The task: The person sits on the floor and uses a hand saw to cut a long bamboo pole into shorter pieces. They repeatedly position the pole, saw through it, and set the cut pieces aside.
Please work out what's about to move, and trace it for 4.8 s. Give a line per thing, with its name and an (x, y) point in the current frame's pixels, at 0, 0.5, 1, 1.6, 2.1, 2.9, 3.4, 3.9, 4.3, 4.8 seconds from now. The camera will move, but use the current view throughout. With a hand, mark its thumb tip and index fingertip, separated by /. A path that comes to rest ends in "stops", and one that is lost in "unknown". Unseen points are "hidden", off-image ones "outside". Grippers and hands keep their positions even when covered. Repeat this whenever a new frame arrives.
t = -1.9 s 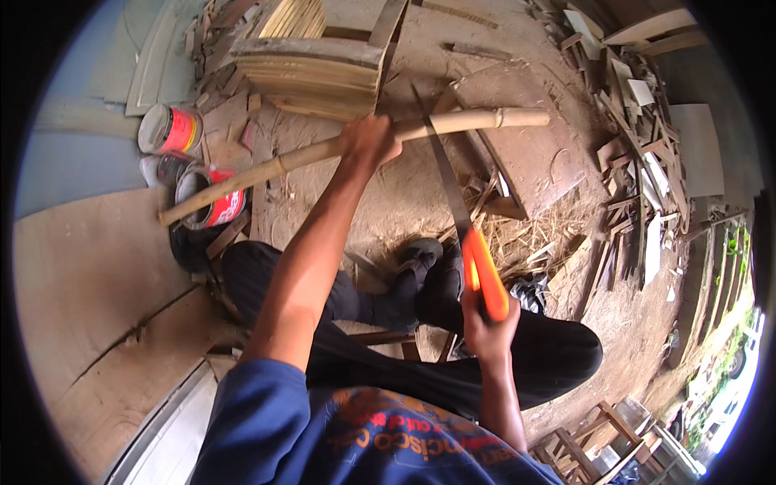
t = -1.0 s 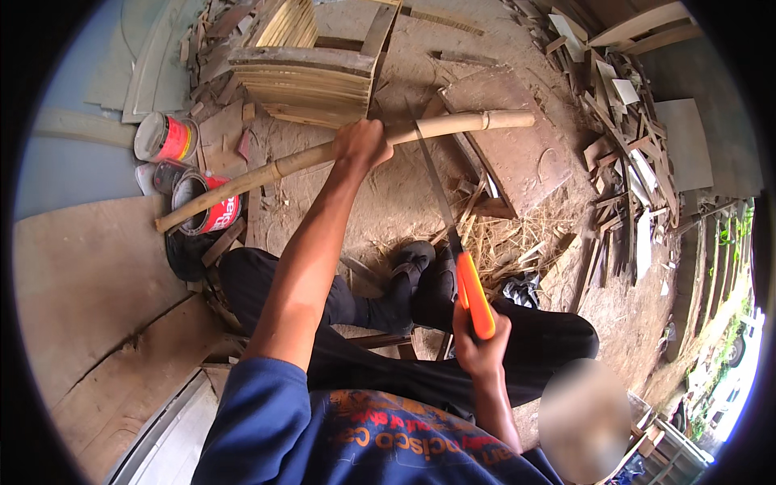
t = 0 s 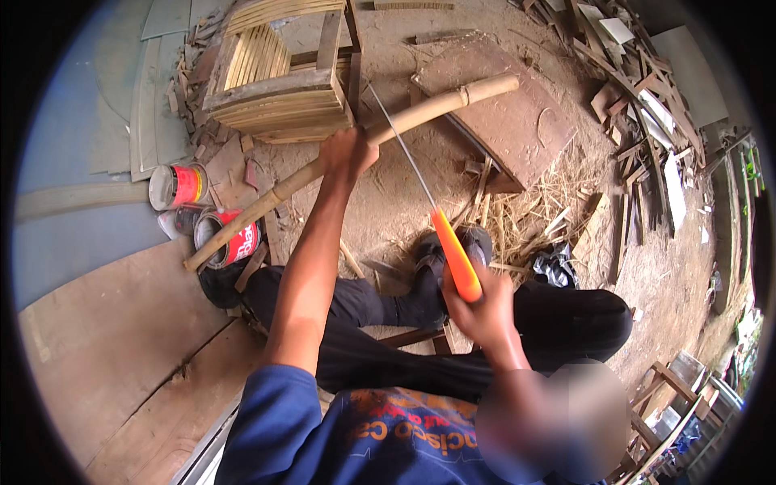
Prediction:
long bamboo pole: (344, 154) (336, 158) (338, 153) (339, 160) (339, 166) (324, 215) (320, 230) stops
hand saw with orange handle: (430, 201) (430, 191) (426, 159) (522, 232) (530, 239) (494, 328) (482, 327) (501, 333) (473, 172) (434, 155)
left hand: (369, 143)/(361, 141) (370, 146)/(364, 144) (369, 142)/(361, 135) (376, 146)/(360, 127) (379, 158)/(362, 122) (365, 160)/(353, 163) outside (380, 142)/(365, 125) (488, 206)/(467, 189) (408, 157)/(402, 142)
right hand: (443, 272)/(448, 267) (443, 270)/(447, 255) (434, 236)/(437, 228) (508, 288)/(508, 293) (514, 287)/(512, 291) (453, 386)/(456, 385) (453, 384)/(458, 377) (486, 376)/(483, 362) (447, 246)/(468, 229) (445, 271)/(459, 258)

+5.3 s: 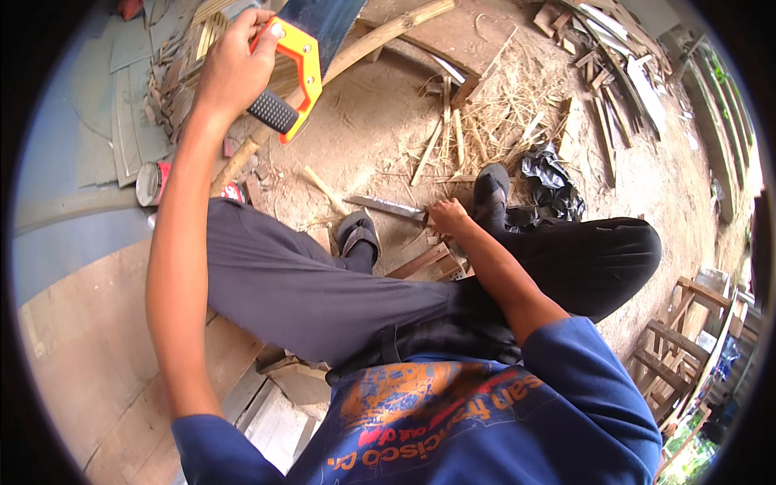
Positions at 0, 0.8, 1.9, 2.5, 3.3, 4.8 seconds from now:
long bamboo pole: (319, 78) (319, 78) (319, 78) (319, 78) (306, 110) (313, 116)
hand saw with orange handle: (313, 30) (328, 3) (322, 18) outside (399, 38) (373, 82)
machete with wooden handle: (406, 212) (447, 159) (509, 122) hidden hidden hidden
left hand: (272, 30)/(269, 19) (282, 11)/(284, 5) (276, 38)/(283, 36) outside (343, 93)/(330, 84) (347, 103)/(342, 101)
right hand: (434, 227)/(435, 217) (480, 169)/(484, 159) (514, 146)/(522, 152) (403, 39)/outside (421, 87)/(433, 92) (387, 123)/(403, 138)

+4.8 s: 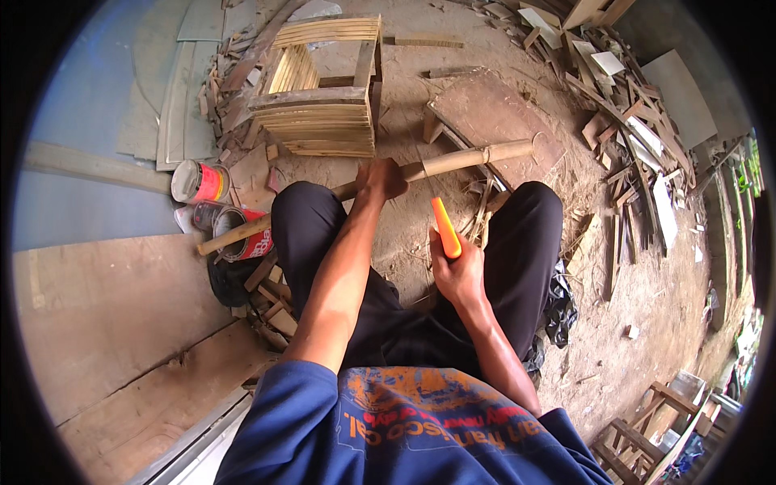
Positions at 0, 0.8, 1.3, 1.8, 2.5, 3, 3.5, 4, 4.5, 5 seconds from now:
hand saw with orange handle: (433, 194) (435, 200) (439, 208) (453, 225) (451, 228) (433, 188) (458, 244) (431, 190) (442, 207) (426, 165)
right hand: (435, 239)/(443, 252) (434, 254)/(443, 251) (441, 260)/(452, 266) (455, 282)/(461, 288) (457, 276)/(462, 279) (438, 243)/(445, 256) (466, 298)/(469, 308) (435, 246)/(440, 248) (451, 259)/(456, 267) (429, 210)/(432, 216)

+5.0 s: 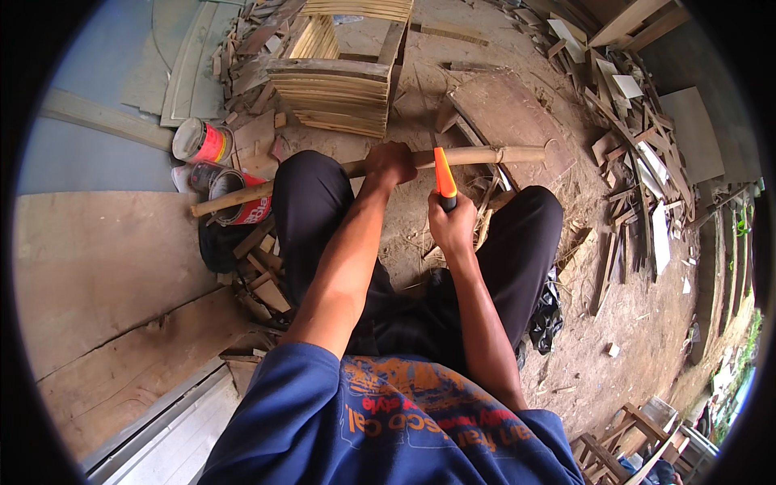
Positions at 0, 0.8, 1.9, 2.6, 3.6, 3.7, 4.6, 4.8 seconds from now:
hand saw with orange handle: (439, 152) (456, 258) (443, 185) (440, 163) (437, 155) (437, 156) (454, 206) (439, 147)
right hand: (435, 196)/(437, 203) (451, 317)/(454, 331) (439, 240)/(443, 252) (436, 211)/(439, 215) (435, 197)/(438, 206) (434, 201)/(438, 210) (461, 258)/(461, 262) (439, 190)/(443, 201)

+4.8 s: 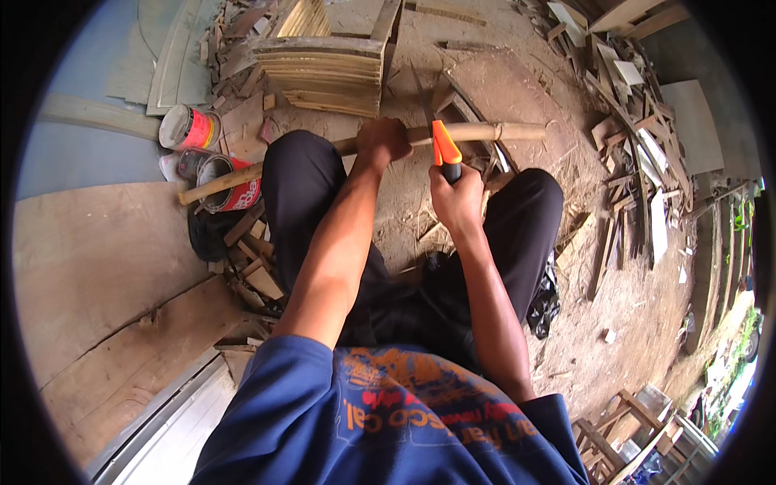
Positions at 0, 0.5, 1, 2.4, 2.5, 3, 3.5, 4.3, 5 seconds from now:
hand saw with orange handle: (435, 126) (448, 192) (440, 129) (438, 134) (437, 145) (438, 137) (439, 148) (462, 170) (453, 206)
right hand: (436, 171)/(440, 182) (446, 251)/(447, 256) (445, 175)/(451, 188) (441, 181)/(448, 192) (431, 198)/(434, 205) (435, 184)/(443, 192) (434, 193)/(440, 204) (445, 213)/(449, 220) (451, 262)/(453, 269)

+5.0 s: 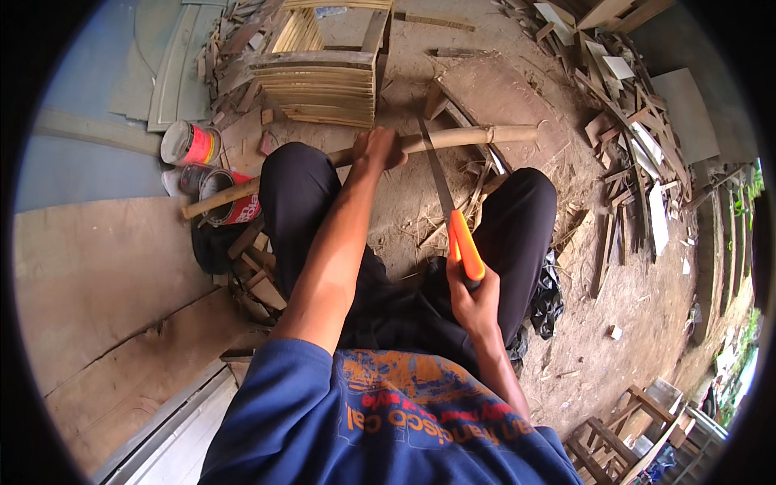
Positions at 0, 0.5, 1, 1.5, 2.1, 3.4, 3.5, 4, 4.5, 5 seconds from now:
hand saw with orange handle: (449, 209) (429, 142) (429, 171) (436, 166) (452, 180) (450, 201) (449, 202) (447, 199) (442, 207) (440, 214)
left hand: (399, 156)/(392, 148) (395, 154)/(391, 148) (397, 154)/(390, 145) (395, 156)/(387, 155) (397, 153)/(388, 142) (418, 150)/(416, 140) (420, 147)/(417, 139) (407, 162)/(404, 144) (405, 160)/(405, 151) (407, 162)/(408, 152)
right hand: (450, 263)/(452, 270) (428, 197)/(431, 196) (428, 215)/(432, 220) (433, 214)/(437, 221) (446, 228)/(446, 235) (450, 244)/(451, 246) (450, 244)/(451, 247) (443, 241)/(449, 248) (438, 250)/(443, 257) (434, 258)/(443, 265)

